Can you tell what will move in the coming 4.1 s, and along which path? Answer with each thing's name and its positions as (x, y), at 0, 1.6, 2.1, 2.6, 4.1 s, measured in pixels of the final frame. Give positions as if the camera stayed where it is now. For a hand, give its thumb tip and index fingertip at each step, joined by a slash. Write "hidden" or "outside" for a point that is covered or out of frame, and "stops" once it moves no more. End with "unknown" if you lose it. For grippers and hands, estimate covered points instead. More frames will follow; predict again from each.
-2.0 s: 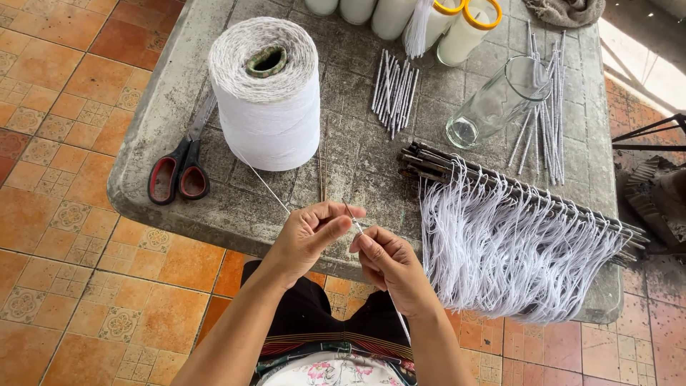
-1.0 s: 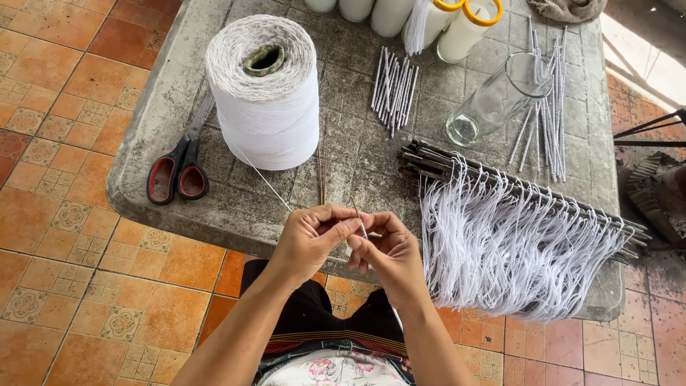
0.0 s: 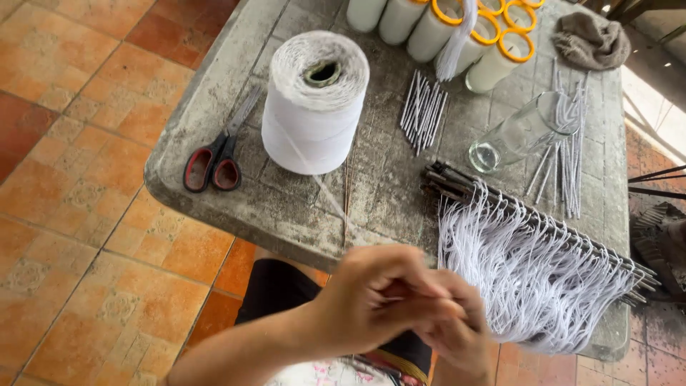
white string-wrapped stick: hidden hidden (445, 249) hidden (413, 300)
loose white string: (334, 206) (347, 190) (397, 223) (342, 238) (312, 201)
left hand: (451, 317)/(434, 301) (278, 2)/(275, 11) (399, 224)/(424, 240) (241, 191)/(254, 187) (392, 226)/(404, 222)

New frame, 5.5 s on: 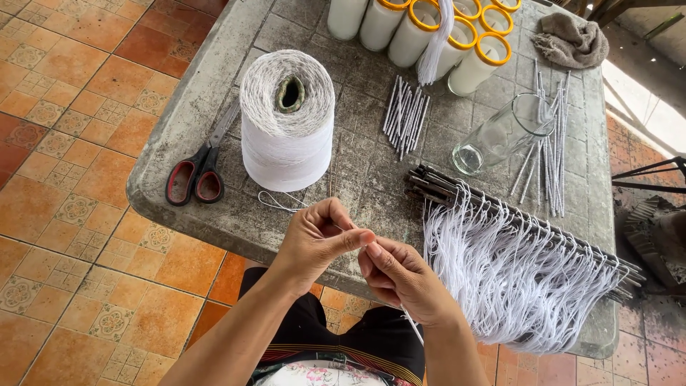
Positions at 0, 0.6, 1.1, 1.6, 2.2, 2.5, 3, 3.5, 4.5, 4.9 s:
white string-wrapped stick: (399, 298) (394, 249) (467, 259) (474, 252) (478, 251) (478, 253) (488, 255) (479, 256) (480, 274) (468, 276)
left hand: (366, 238)/(346, 235) (365, 224)/(368, 225) (361, 224)/(365, 231) (374, 263)/(364, 279) (382, 244)/(384, 255) (383, 234)/(385, 245) (380, 248)/(385, 261) (374, 263)/(378, 268) (379, 243)/(378, 252) (378, 243)/(382, 242)
right hand: (372, 248)/(367, 275) (379, 235)/(372, 227) (382, 247)/(371, 239) (394, 251)/(385, 249) (395, 249)/(386, 249) (396, 252)/(386, 253) (395, 232)/(394, 237) (384, 234)/(393, 243) (388, 250)/(388, 249) (382, 238)/(386, 232)

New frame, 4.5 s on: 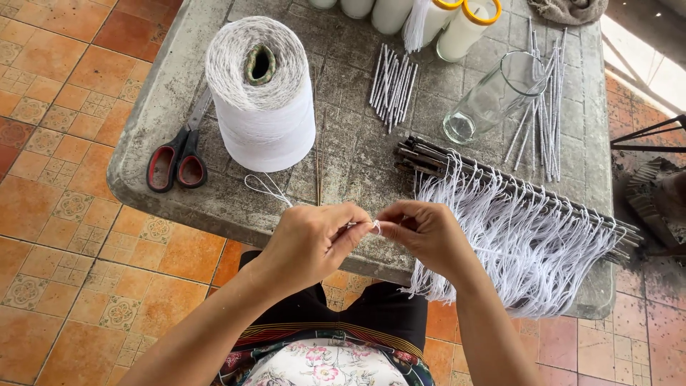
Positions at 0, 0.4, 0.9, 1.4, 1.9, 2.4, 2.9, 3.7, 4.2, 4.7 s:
red and black scissors: (187, 138) (187, 138) (187, 138) (187, 138) (187, 138) (212, 145) (174, 192) (386, 217) (361, 209) (361, 212)
white string-wrapped stick: (472, 249) (458, 251) (428, 250) (397, 271) (355, 265) (318, 245) (348, 240) (398, 246) (403, 262) (413, 231)
loose white string: (273, 191) (275, 189) (273, 187) (261, 196) (246, 212) (245, 211) (232, 208) (266, 232) (259, 204) (259, 204)
left hand: (365, 223)/(364, 232) (363, 222)/(368, 221) (353, 212)/(358, 216) (338, 202)/(350, 215) (296, 198)/(308, 213) (209, 180)/(185, 142) (196, 212)/(196, 183) (389, 253)/(395, 244) (371, 237)/(374, 244) (327, 230)/(342, 201)
right hand: (377, 229)/(377, 228) (369, 217)/(373, 211) (372, 216)/(371, 212) (372, 200)/(363, 190) (324, 178)/(322, 184) (276, 192)/(273, 183) (320, 168)/(320, 164) (396, 181)/(401, 179) (398, 188)/(400, 194) (394, 195)/(398, 201)

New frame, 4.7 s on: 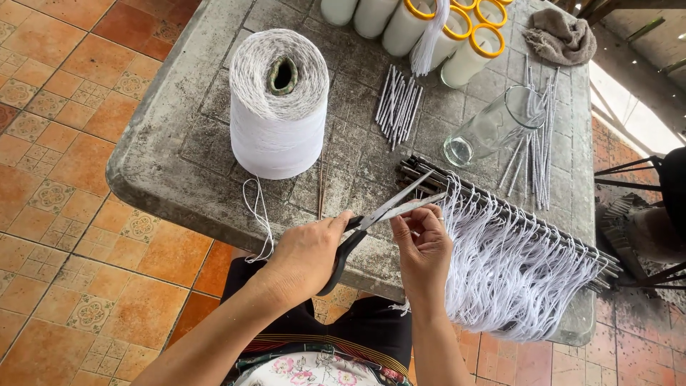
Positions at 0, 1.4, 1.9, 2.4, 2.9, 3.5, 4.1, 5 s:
red and black scissors: (360, 228) (348, 193) (348, 193) (348, 193) (348, 193) (348, 193) (356, 200) (187, 168)
white string-wrapped stick: (413, 252) (477, 287) (530, 256) (600, 144) hidden hidden hidden hidden
pile of long white wrapped sticks: (536, 142) (536, 142) (536, 142) (536, 142) (551, 120) (525, 140) stops
left hand: (328, 245)/(344, 217) (419, 251)/(431, 240) (526, 277)/(527, 284) (577, 229)/(581, 235) (550, 211)/(554, 214) (335, 189)/(343, 186) (266, 227)/(271, 222) (192, 195)/(169, 177)
right hand: (397, 215)/(400, 222) (528, 230)/(543, 209) (550, 242)/(545, 228) (587, 165)/(580, 160) (520, 169)/(538, 148) (452, 187)/(453, 184) (341, 223)/(368, 206) (272, 248)/(274, 242)

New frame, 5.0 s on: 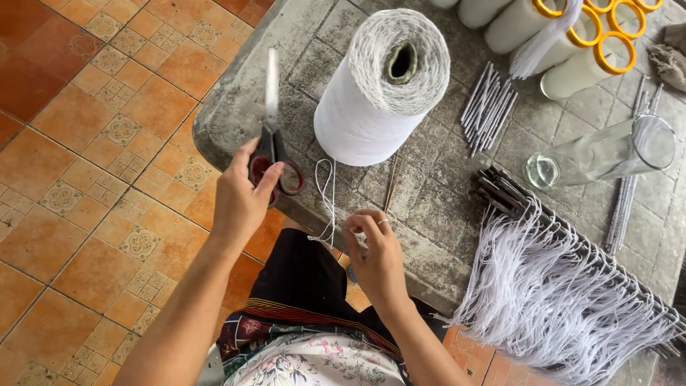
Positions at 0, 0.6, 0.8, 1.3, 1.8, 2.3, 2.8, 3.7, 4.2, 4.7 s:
red and black scissors: (271, 134) (289, 136) stops
loose white string: (327, 206) (371, 238) (399, 230) (393, 246) (445, 281) (391, 231) (420, 251) (338, 217) (357, 224) (403, 212)
left hand: (281, 164)/(260, 142) (357, 231)/(370, 218) (351, 218)/(363, 209) (380, 247)/(382, 239) (379, 262)/(386, 249) (214, 157)/(230, 129) (398, 234)/(396, 249) (286, 180)/(283, 198) (310, 199)/(306, 209) unknown
right hand: (344, 233)/(347, 227) (422, 241)/(416, 242) (485, 257)/(481, 258) (510, 289)/(509, 264) outside (628, 324)/(633, 357) (479, 254)/(467, 281) (461, 245)/(462, 239) (432, 241)/(435, 245) (466, 261)/(484, 258)

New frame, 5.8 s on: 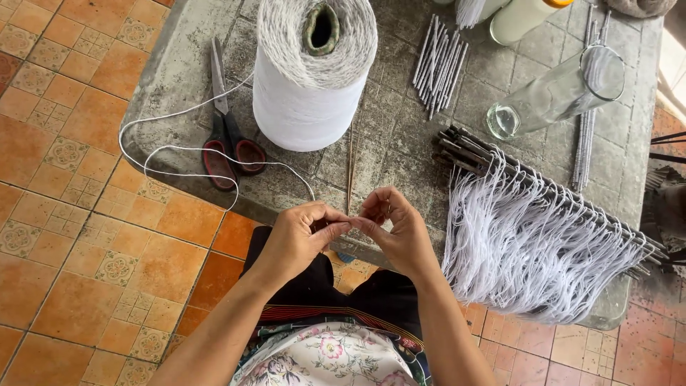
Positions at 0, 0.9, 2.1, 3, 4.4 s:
loose white string: (268, 164) (270, 166) (258, 164) (248, 163) (261, 191)
thin brown stick: (350, 161) (379, 133) (375, 127) (448, 183) (498, 237)
thin brown stick: (348, 161) (377, 133) (373, 123) stops
left hand: (351, 224)/(351, 219) (346, 194)/(347, 198) (341, 194)/(342, 195) (355, 183)/(357, 182) (406, 216)/(400, 218)
right hand: (353, 222)/(365, 209) (386, 192)/(396, 172) (374, 153)/(383, 160) (446, 190)/(438, 180) (416, 221)/(407, 213)

